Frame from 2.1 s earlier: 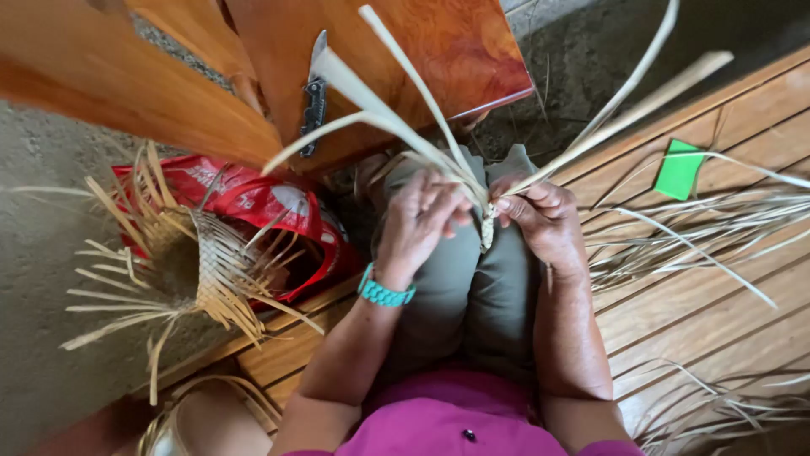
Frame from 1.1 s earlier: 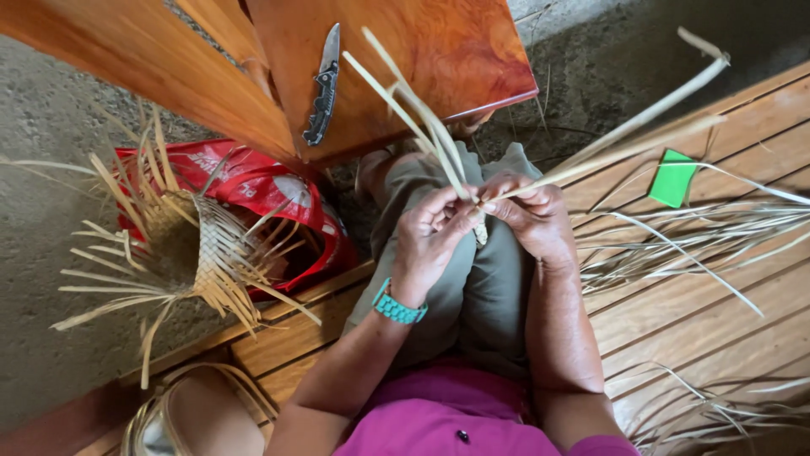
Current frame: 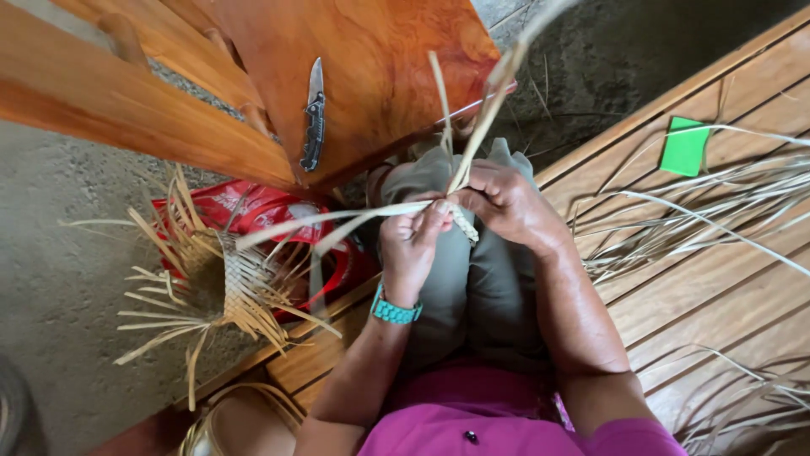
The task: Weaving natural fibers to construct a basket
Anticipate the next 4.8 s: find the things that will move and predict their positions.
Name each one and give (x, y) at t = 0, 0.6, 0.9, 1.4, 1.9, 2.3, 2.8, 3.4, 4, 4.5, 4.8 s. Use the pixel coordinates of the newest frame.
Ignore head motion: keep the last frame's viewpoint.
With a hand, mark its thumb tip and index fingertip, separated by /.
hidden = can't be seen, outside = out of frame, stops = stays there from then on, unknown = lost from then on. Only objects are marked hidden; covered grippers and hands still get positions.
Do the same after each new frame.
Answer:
right hand: (450, 197)/(450, 195) (460, 192)/(455, 196) (457, 193)/(460, 199) (447, 198)/(450, 204) (442, 202)/(440, 204) (434, 213)/(432, 213) (456, 198)/(449, 193) (458, 198)/(457, 204) (468, 205)/(461, 201) (463, 193)/(466, 201) (484, 188)/(473, 187)

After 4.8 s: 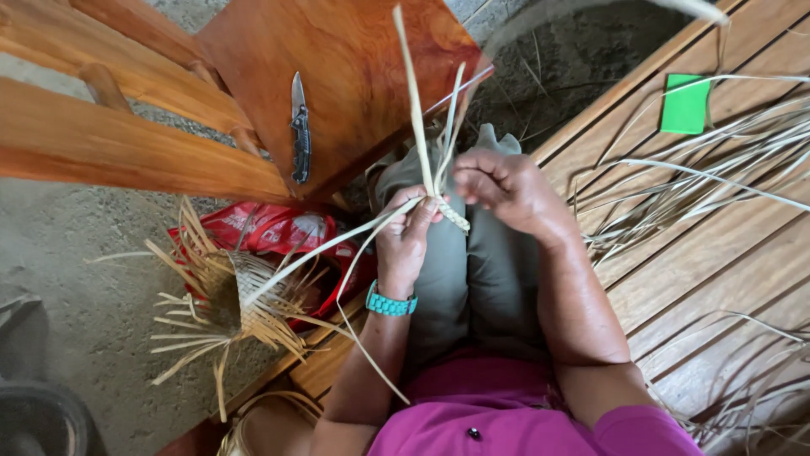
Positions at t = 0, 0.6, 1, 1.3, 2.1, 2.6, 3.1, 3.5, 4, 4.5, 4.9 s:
palm fiber braid with loose strands: (443, 206) (441, 207) (440, 209) (438, 208) (437, 212) (429, 219) (440, 223) (439, 222) (443, 228) stops
left hand: (432, 199)/(434, 192) (429, 198)/(430, 193) (432, 202)/(432, 198) (431, 202)/(431, 195) (434, 209)/(433, 199) (423, 211)/(427, 209) (430, 226)/(430, 229) (429, 222)/(429, 223) (433, 232)/(432, 230) (441, 227)/(443, 228) (431, 228)/(434, 231)
right hand: (458, 179)/(448, 179) (448, 199)/(446, 196) (434, 208)/(430, 199) (432, 198)/(427, 199) (423, 200)/(427, 200) (425, 260)/(420, 251) (440, 210)/(431, 208) (446, 205)/(445, 212) (455, 206)/(448, 207) (446, 204)/(428, 209) (441, 219)/(429, 213)

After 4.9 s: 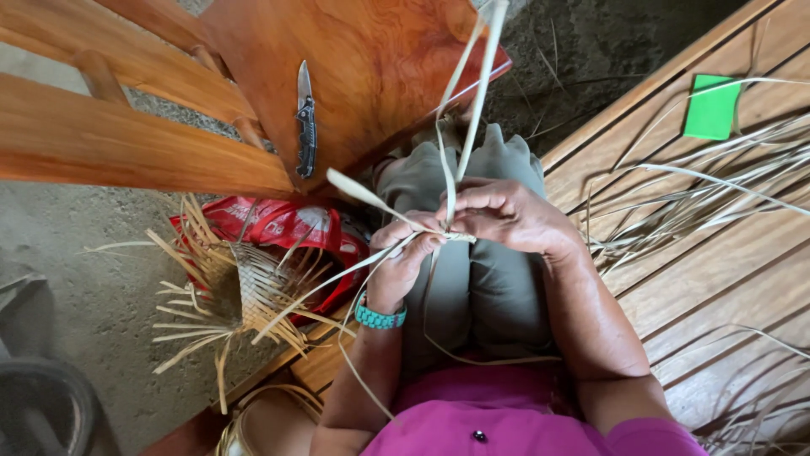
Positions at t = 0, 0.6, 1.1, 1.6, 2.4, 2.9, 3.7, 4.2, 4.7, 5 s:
palm fiber braid with loose strands: (452, 234) (452, 229) (449, 230) (447, 231) (434, 224) (422, 247) (412, 247) (410, 240) (410, 234) (416, 230)
left hand: (438, 234)/(441, 237) (444, 233)/(437, 229) (445, 231)/(444, 213) (446, 232)/(445, 204) (434, 228)/(429, 210) (417, 245)/(412, 242) (405, 237)/(408, 237) (390, 254)/(393, 223) (401, 241)/(402, 232) (405, 234)/(403, 225)
right hand: (448, 227)/(436, 220) (436, 213)/(456, 166) (442, 219)/(462, 145) (439, 215)/(480, 140) (442, 224)/(478, 154) (434, 250)/(461, 185) (419, 251)/(411, 238) (419, 245)/(406, 237) (419, 239)/(412, 230) (416, 246)/(414, 221)

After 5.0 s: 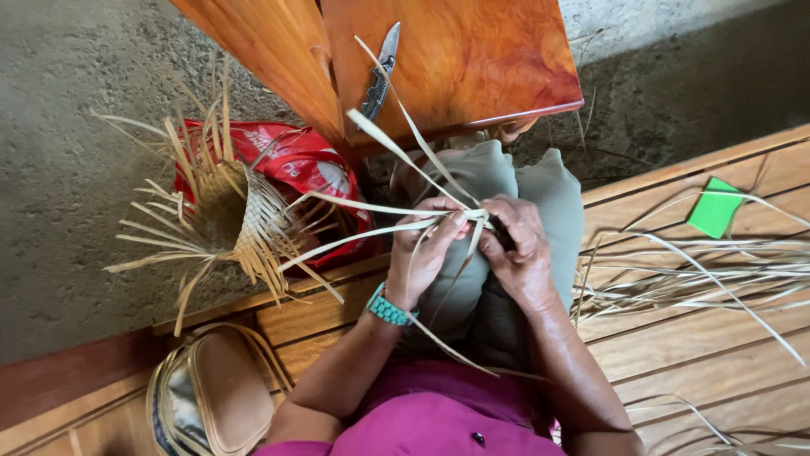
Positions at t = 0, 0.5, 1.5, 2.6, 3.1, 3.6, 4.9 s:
palm fiber braid with loose strands: (477, 215) (486, 220) (487, 229) (476, 213) (509, 215) (508, 216) (503, 224)
left hand: (463, 216)/(460, 207) (469, 214)/(468, 207) (479, 210)/(481, 212) (476, 205)/(475, 200) (507, 197)/(504, 200) (501, 201)/(500, 200) (503, 213)/(501, 203)
right hand: (473, 229)/(485, 205) (489, 197)/(484, 203) (481, 242)/(477, 246) (473, 226)/(476, 222) (511, 213)/(511, 211) (518, 208)/(518, 214) (509, 218)/(509, 209)

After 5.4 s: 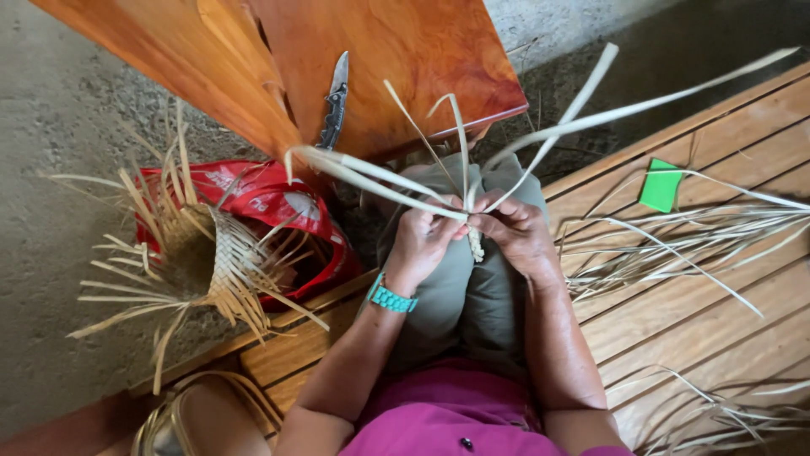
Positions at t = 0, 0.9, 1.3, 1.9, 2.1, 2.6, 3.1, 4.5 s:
right hand: (467, 220)/(469, 211) (478, 219)/(476, 211) (470, 220)/(476, 213) (477, 227)/(473, 212) (480, 223)/(476, 212) (472, 227)/(472, 214) (474, 216)/(474, 215) (481, 225)/(492, 217)

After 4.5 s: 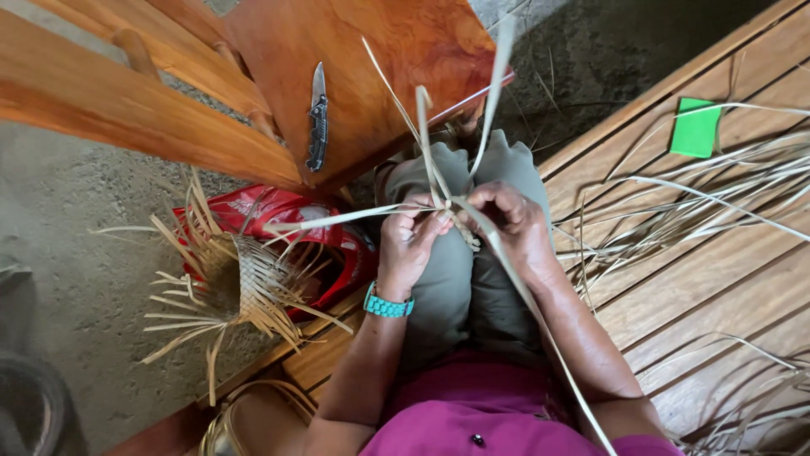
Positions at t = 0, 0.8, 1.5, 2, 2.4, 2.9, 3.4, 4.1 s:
right hand: (456, 218)/(466, 208) (455, 244)/(447, 234) (452, 214)/(449, 204) (460, 197)/(459, 207) (458, 213)/(440, 211) (442, 204)/(440, 201) (451, 204)/(453, 203) (453, 202)/(454, 212)

